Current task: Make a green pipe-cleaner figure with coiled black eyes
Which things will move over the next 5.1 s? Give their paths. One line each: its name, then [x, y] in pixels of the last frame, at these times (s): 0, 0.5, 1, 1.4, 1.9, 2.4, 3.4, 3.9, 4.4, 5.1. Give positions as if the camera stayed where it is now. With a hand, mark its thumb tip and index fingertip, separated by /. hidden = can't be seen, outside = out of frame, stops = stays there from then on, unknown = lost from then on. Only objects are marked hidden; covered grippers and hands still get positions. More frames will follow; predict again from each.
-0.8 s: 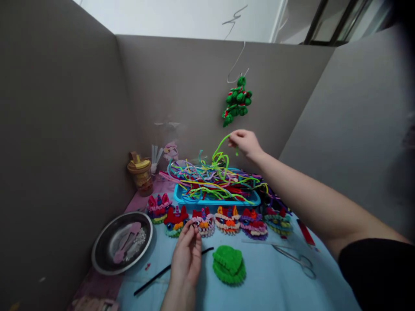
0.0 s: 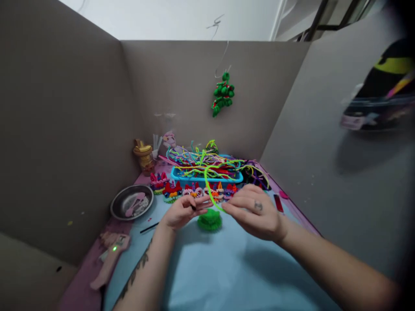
small black pipe-cleaner coil: [193, 206] [180, 243] [129, 297] [127, 277] [130, 262] [162, 275] [229, 302] [222, 293] [215, 293] [223, 276]
lime green pipe cleaner: [207, 184] [217, 288] [212, 306] [208, 296] [208, 288] [215, 272] [191, 270] [186, 273] [228, 300] outside
left hand: [196, 212]/[194, 207] [181, 250]/[178, 238] [129, 309]/[129, 284] [128, 275]/[129, 263] [132, 258]/[135, 257] [156, 253]/[150, 243] [233, 309]/[233, 307] [225, 298]/[225, 294] [218, 298]/[219, 297] [225, 282]/[223, 275]
right hand: [231, 214]/[223, 214] [250, 307]/[237, 302] [258, 283]/[248, 282] [256, 282]/[247, 283] [262, 281]/[261, 290] [251, 274]/[248, 280] [237, 286]/[233, 295] [231, 278]/[227, 279] unknown

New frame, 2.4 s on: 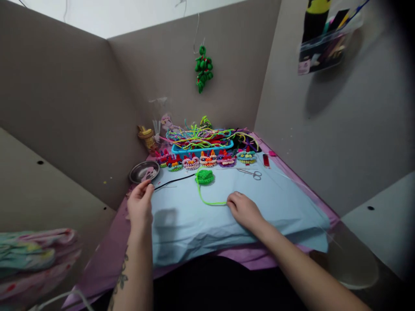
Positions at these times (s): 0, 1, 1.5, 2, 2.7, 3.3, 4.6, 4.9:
small black pipe-cleaner coil: [165, 200] [210, 212] [204, 207] [197, 202] [204, 196] [204, 191] [208, 193] [216, 182]
lime green pipe cleaner: [204, 202] [184, 198] [181, 199] [206, 205] [256, 218] [253, 212] [252, 202] [224, 198]
left hand: [157, 185]/[154, 182] [212, 213]/[213, 214] [206, 208]/[207, 208] [198, 204]/[200, 204] [205, 199]/[205, 198] [204, 194]/[204, 190] [208, 192]/[207, 193] [209, 192]/[209, 187]
right hand: [229, 201]/[227, 204] [215, 202]/[212, 207] [211, 199]/[209, 200] unknown

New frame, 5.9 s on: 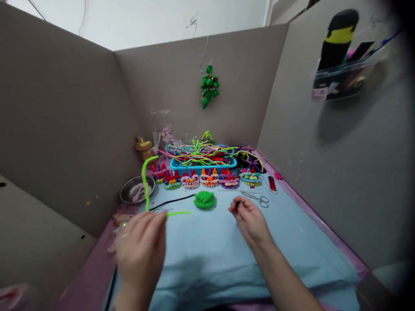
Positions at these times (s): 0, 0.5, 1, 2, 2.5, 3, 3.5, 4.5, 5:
small black pipe-cleaner coil: [237, 205] [209, 230] [210, 225] [203, 231] [204, 232] [203, 232] [202, 230] [205, 228] [204, 226]
lime green pipe cleaner: [147, 205] [178, 224] [170, 230] [174, 229] [174, 228] [174, 227] [173, 226] [177, 224] [178, 222]
left hand: [164, 221]/[167, 216] [195, 233]/[197, 232] [198, 226]/[201, 223] [202, 233]/[200, 229] [200, 233]/[202, 233] [199, 233]/[202, 236] [199, 229]/[200, 234] [201, 230]/[203, 228] [202, 230]/[201, 227]
right hand: [237, 200]/[237, 198] [214, 229]/[207, 230] [212, 225]/[207, 223] [206, 231]/[200, 229] [206, 231]/[202, 226] [208, 228]/[205, 228] [204, 226]/[205, 231] stops

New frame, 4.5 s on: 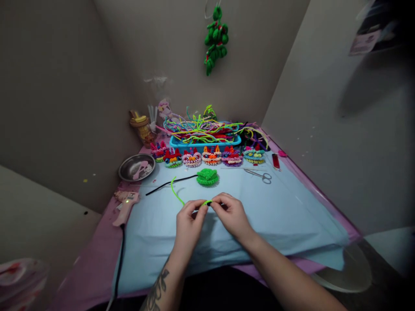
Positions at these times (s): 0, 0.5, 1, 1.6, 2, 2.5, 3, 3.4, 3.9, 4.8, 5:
lime green pipe cleaner: [181, 200] [181, 199] [182, 197] [186, 191] [194, 192] [203, 195] [202, 192] [198, 194] stops
left hand: [205, 206]/[207, 204] [206, 205]/[205, 203] [205, 203]/[205, 204] [205, 202]/[208, 206] [206, 202]/[208, 202] [210, 201]/[210, 202] [211, 203]/[211, 203] [212, 201]/[212, 205] [206, 200]/[206, 205] [208, 206]/[209, 210] [209, 207]/[211, 212]
right hand: [213, 203]/[211, 208] [211, 202]/[211, 207] [208, 202]/[207, 206] [212, 200]/[210, 204] [213, 200]/[214, 205] [215, 200]/[216, 205] [215, 198]/[216, 203] [213, 198]/[215, 203] [215, 194]/[213, 194] [214, 202]/[214, 207] [213, 203]/[214, 209]

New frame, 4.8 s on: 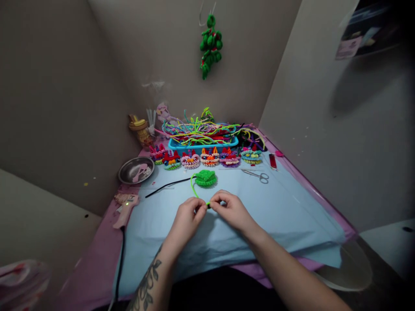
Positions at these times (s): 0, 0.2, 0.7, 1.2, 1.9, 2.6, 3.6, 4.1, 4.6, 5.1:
lime green pipe cleaner: [195, 194] [193, 194] [194, 194] [195, 193] [193, 190] [195, 190] [202, 187] [203, 190] stops
left hand: [206, 206]/[207, 211] [207, 207]/[209, 212] [207, 206]/[209, 212] [208, 205]/[209, 211] [208, 206]/[213, 201] [205, 205]/[209, 204] [208, 202]/[209, 203] [204, 199]/[204, 203] [206, 202]/[206, 206] [206, 204]/[206, 207]
right hand: [211, 203]/[212, 207] [211, 203]/[212, 209] [213, 201]/[214, 206] [213, 198]/[214, 203] [210, 200]/[214, 206] [207, 201]/[211, 205] [209, 196]/[212, 200] [210, 195]/[210, 199] [208, 198]/[210, 204] [210, 203]/[207, 207]

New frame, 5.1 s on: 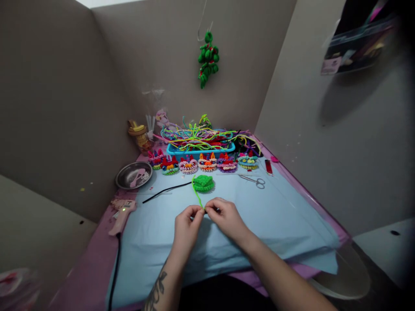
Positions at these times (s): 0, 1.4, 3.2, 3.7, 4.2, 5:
small black pipe-cleaner coil: [204, 211] [196, 185] [178, 156] [180, 157] [199, 163] [216, 169]
lime green pipe cleaner: [198, 197] [197, 208] [198, 152] [201, 152] [222, 154] [219, 159]
small metal scissors: [254, 181] [254, 181] [252, 182] [250, 173] [231, 159] [227, 168]
left hand: [203, 210]/[204, 212] [197, 186]/[195, 188] [181, 155]/[180, 160] [185, 156]/[184, 159] [200, 161]/[199, 166] [216, 168]/[214, 173]
right hand: [207, 208]/[205, 212] [209, 216]/[201, 215] [263, 183]/[258, 185] [249, 175]/[252, 176] [218, 163]/[219, 167] [218, 171]/[218, 173]

